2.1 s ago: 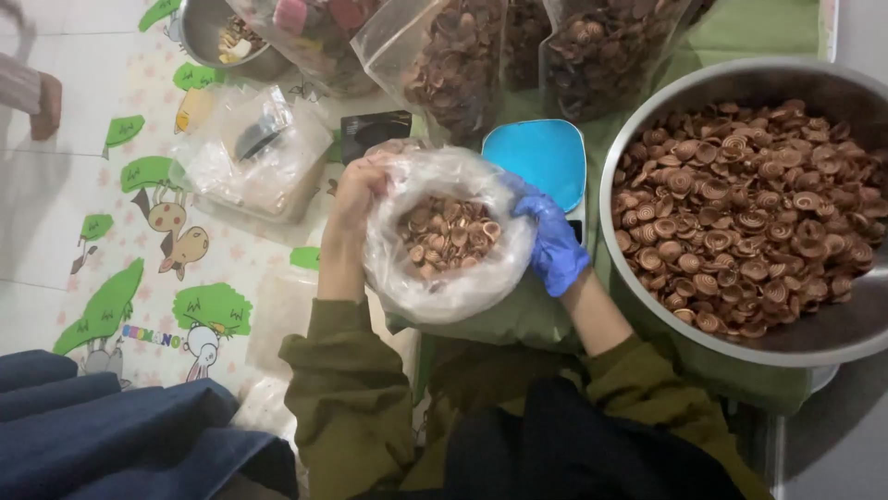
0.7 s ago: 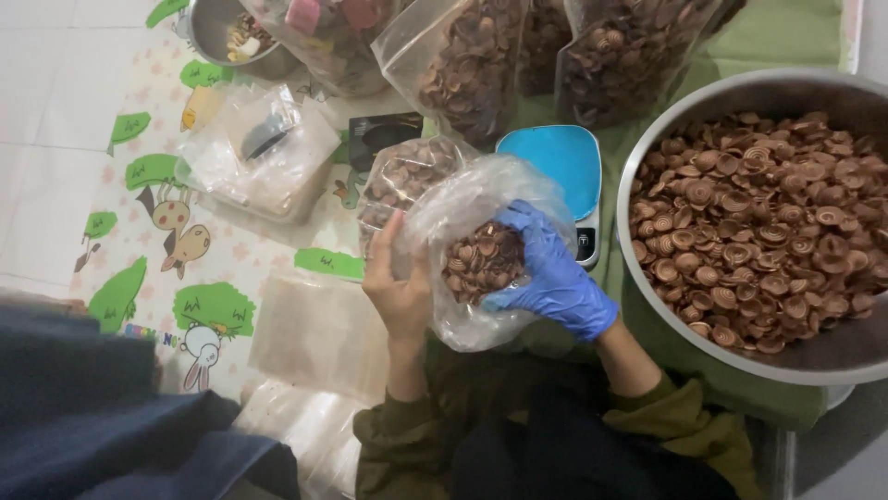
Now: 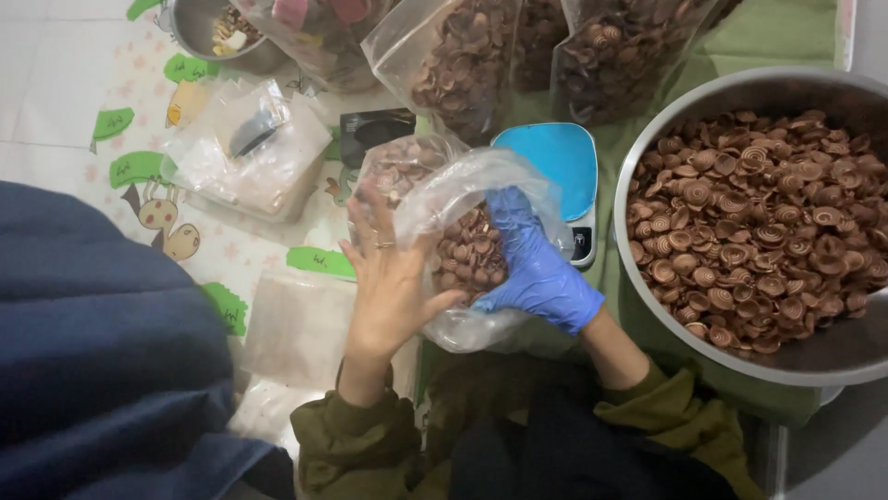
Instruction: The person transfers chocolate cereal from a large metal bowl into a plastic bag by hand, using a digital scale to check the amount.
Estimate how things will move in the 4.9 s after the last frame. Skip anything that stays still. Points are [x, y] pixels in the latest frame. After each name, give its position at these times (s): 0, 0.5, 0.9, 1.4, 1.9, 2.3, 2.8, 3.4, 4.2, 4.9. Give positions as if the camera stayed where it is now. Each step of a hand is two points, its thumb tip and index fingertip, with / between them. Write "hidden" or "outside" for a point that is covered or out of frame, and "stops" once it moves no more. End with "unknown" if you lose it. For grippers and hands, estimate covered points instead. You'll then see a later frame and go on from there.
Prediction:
open clear plastic bag of cereal with rolled rim: [479, 250] [484, 247] [480, 245] [491, 237] [479, 237] [481, 239] [479, 236] [481, 235] [486, 236] [490, 236]
handful of chocolate cereal: hidden hidden hidden hidden hidden hidden hidden [463, 219] [488, 227] [525, 217]
left hand: [460, 301]/[441, 229] [485, 272]/[451, 208] [417, 273]/[425, 232] [441, 255]/[444, 215] [424, 254]/[420, 209] [416, 259]/[411, 205] [425, 252]/[405, 202] [435, 262]/[418, 195] [438, 262]/[417, 197] [446, 259]/[420, 191]
right hand: [476, 326]/[487, 197] [466, 306]/[475, 189] [481, 326]/[451, 210] [471, 306]/[452, 218] [483, 217]/[480, 198] [462, 294]/[448, 208] [469, 258]/[461, 205] [455, 274]/[441, 214] [472, 240]/[467, 213] [487, 237]/[493, 201]

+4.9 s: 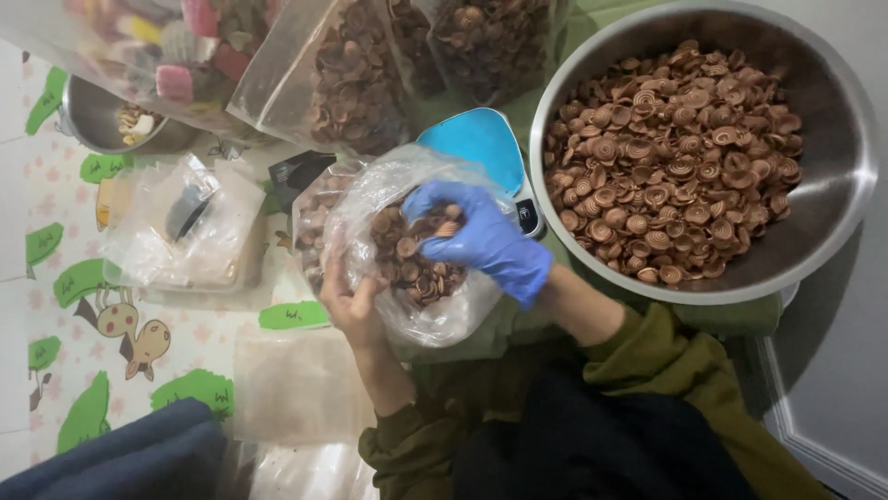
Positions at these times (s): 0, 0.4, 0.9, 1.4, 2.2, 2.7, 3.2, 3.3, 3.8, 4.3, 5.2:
handful of chocolate cereal: [440, 222] [669, 159] hidden hidden hidden hidden hidden hidden hidden hidden hidden
handful of chocolate cereal: hidden hidden hidden hidden hidden hidden hidden hidden [408, 241] [413, 246] [660, 132]
right hand: [411, 253]/[404, 217] [636, 170]/[637, 137] [672, 161]/[650, 138] [638, 165]/[612, 108] [459, 268]/[437, 220] [424, 302]/[377, 208] [424, 283]/[379, 234] [420, 289]/[383, 243] [412, 275]/[398, 235] [404, 279]/[393, 241] [651, 146]/[635, 100]

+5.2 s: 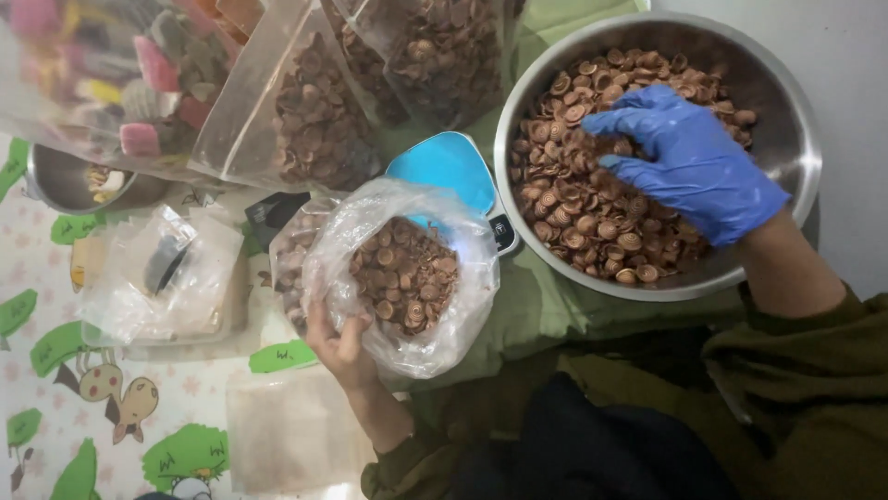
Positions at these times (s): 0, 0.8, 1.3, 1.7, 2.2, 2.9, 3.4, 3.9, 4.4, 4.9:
handful of chocolate cereal: hidden hidden hidden hidden hidden hidden [426, 298] [408, 276] [430, 257] [661, 123]
right hand: [604, 160]/[583, 119] [507, 297]/[493, 299] [536, 281]/[511, 276] [577, 221]/[570, 210] [415, 337]/[407, 262] [424, 349]/[409, 268] [430, 317]/[414, 265] [408, 309]/[389, 292] [405, 263]/[395, 248] [619, 148]/[619, 125]

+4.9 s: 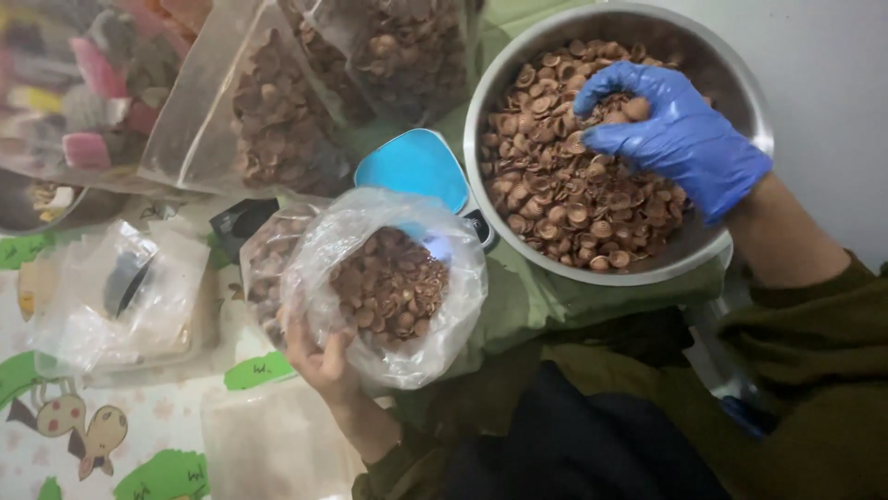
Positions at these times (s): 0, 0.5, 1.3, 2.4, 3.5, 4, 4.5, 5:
handful of chocolate cereal: hidden hidden hidden hidden [365, 275] [380, 271] [606, 111] hidden
left hand: [348, 332]/[298, 285] [349, 334]/[302, 285] [349, 338]/[295, 300] [348, 344]/[299, 298] [350, 344]/[301, 297] [350, 341]/[299, 291] [347, 336]/[300, 294] [343, 322]/[341, 349]
right hand: [582, 137]/[580, 114] [560, 217]/[526, 166] [458, 295]/[431, 266] [401, 337]/[351, 273] [359, 309]/[361, 287] [358, 303]/[360, 280] [563, 145]/[569, 127] [597, 190]/[564, 164]

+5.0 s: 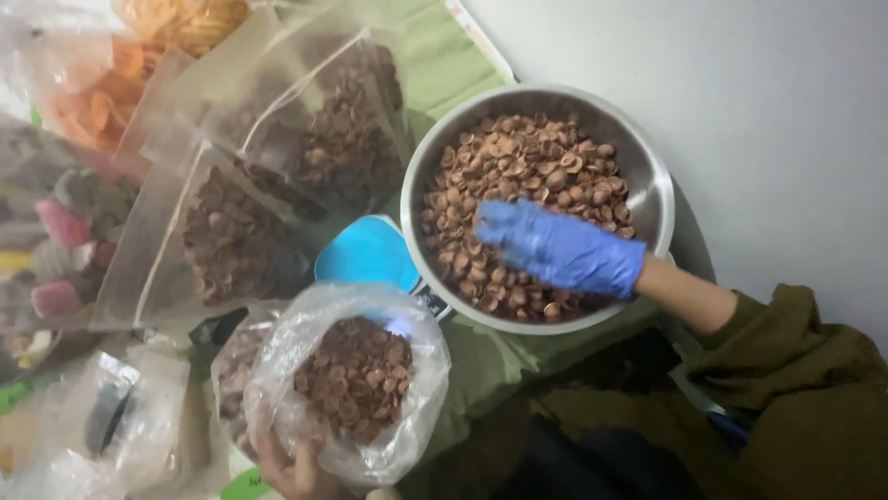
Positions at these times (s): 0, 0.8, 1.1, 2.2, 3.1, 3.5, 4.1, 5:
left hand: [305, 420]/[306, 448] [304, 417]/[295, 423] [306, 441]/[254, 400] [321, 441]/[261, 402] [315, 445]/[255, 407] [319, 444]/[259, 406] [321, 440]/[263, 403] [324, 436]/[266, 396]
right hand: [517, 249]/[474, 237] [518, 195]/[497, 157] [480, 181]/[464, 136] [348, 403]/[321, 387] [358, 374]/[340, 360] [343, 396]/[330, 383] [355, 422]/[308, 372] [327, 387]/[343, 364]

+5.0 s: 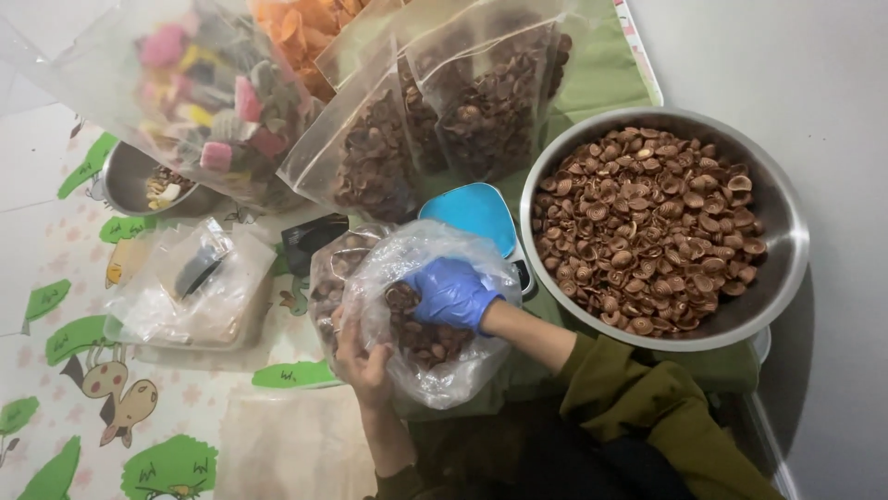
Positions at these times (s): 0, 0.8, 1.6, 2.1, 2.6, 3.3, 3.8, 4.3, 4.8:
handful of chocolate cereal: [404, 296] [410, 305] [643, 182] hidden hidden hidden hidden hidden hidden
left hand: [393, 352]/[359, 298] [394, 352]/[358, 295] [388, 347]/[356, 292] [387, 353]/[353, 303] [390, 356]/[351, 304] [375, 347]/[346, 300] [388, 356]/[354, 304] stops
right hand: [407, 314]/[424, 302] [405, 330]/[400, 298] [613, 196]/[613, 160] [575, 245]/[565, 214] [413, 356]/[380, 309] [426, 361]/[388, 286] [431, 337]/[404, 278] [424, 367]/[389, 305] [421, 349]/[387, 311]

